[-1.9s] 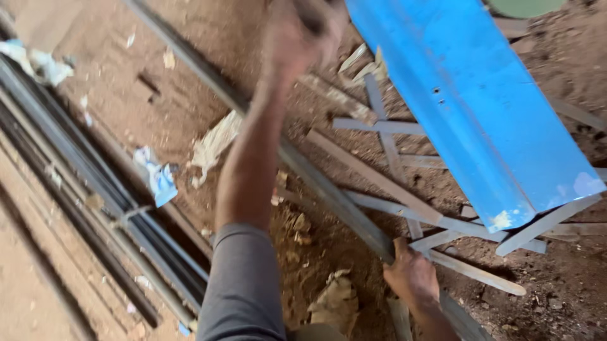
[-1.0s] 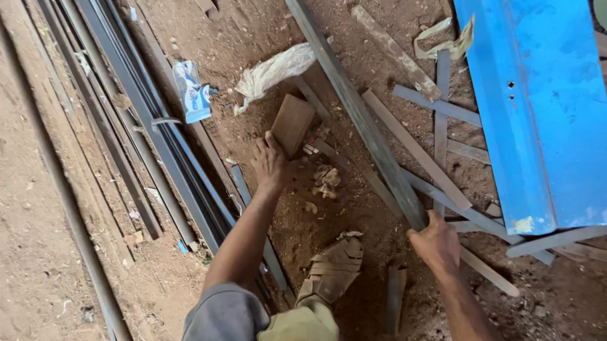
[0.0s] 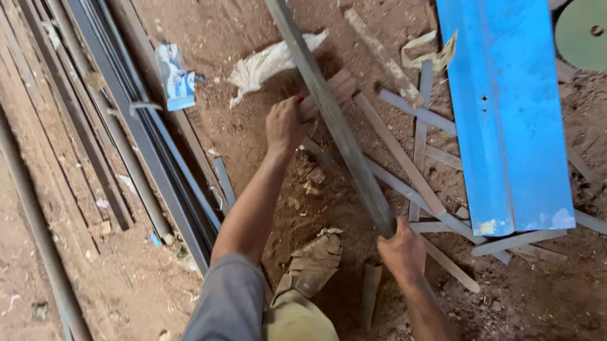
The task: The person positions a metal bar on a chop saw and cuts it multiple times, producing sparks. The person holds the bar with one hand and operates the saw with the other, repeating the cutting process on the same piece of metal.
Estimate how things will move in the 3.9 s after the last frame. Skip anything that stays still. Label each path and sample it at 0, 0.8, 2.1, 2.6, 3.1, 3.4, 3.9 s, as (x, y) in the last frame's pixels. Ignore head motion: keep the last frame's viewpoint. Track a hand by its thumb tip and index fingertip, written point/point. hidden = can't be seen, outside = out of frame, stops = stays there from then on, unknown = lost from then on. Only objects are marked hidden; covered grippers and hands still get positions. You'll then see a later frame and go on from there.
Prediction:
long square metal bar: (349, 152) (416, 198) (418, 220) (427, 220) (485, 237) (498, 243) (466, 248)
left hand: (313, 120)/(300, 102) (346, 152)/(348, 140) (366, 158)/(385, 141) (379, 173)/(395, 145) (492, 193)/(532, 171) (504, 265)/(528, 234) (460, 263)/(476, 239)
right hand: (381, 238)/(399, 220) (433, 253)/(441, 246) (440, 259)/(443, 236) (432, 246)/(455, 222) unknown

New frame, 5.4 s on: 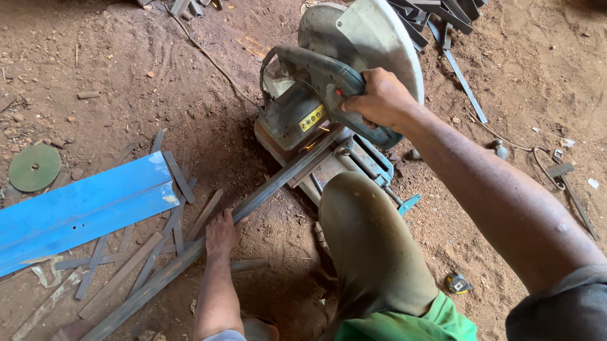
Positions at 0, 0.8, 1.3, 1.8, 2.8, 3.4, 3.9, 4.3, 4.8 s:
chop saw with red blade: (332, 99) (328, 101) (332, 101) (330, 105) (336, 107) stops
right hand: (345, 107)/(352, 102) (339, 106)/(344, 99) (344, 105)/(351, 100) (343, 112)/(349, 105) (351, 114)/(356, 107) stops

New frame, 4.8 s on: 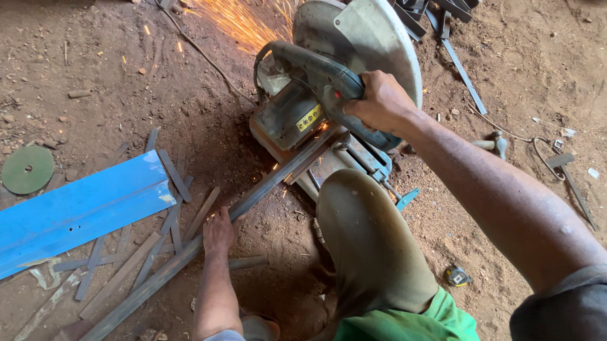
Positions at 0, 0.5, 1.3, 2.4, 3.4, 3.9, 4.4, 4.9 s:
chop saw with red blade: (329, 99) (327, 97) (330, 100) (333, 99) (337, 102) (339, 103) stops
right hand: (348, 108)/(352, 101) (347, 109)/(350, 100) (349, 109)/(353, 102) (353, 109)/(357, 100) (357, 113)/(361, 103) (359, 115)/(363, 105) stops

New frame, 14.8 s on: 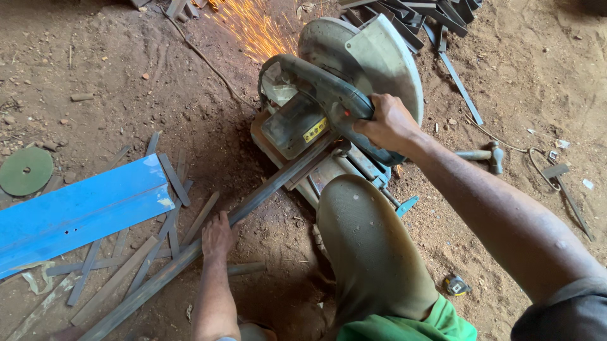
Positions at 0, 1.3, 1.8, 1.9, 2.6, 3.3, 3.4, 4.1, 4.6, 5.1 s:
long square metal bar: (221, 226) (221, 226) (219, 226) (219, 226) (218, 224) (214, 223) (211, 224) (205, 227) (208, 236) (194, 235)
chop saw with red blade: (335, 114) (337, 116) (335, 116) (335, 117) (336, 116) (331, 108) (325, 100) (307, 71) (307, 79) (303, 68)
left hand: (240, 222)/(223, 214) (241, 222)/(223, 214) (240, 221)/(222, 213) (239, 221)/(222, 214) (236, 223)/(220, 210) (233, 220)/(217, 211) (231, 220)/(215, 209) (231, 214)/(215, 216) (263, 195)/(236, 185) (185, 260)/(163, 251)
right hand: (357, 126)/(360, 119) (359, 127)/(361, 121) (357, 128)/(360, 122) (358, 128)/(360, 122) (359, 128)/(361, 122) (351, 119)/(353, 111) (342, 105)/(346, 97) (301, 34)/(315, 36) (302, 41)/(316, 37) (300, 28)/(311, 40)

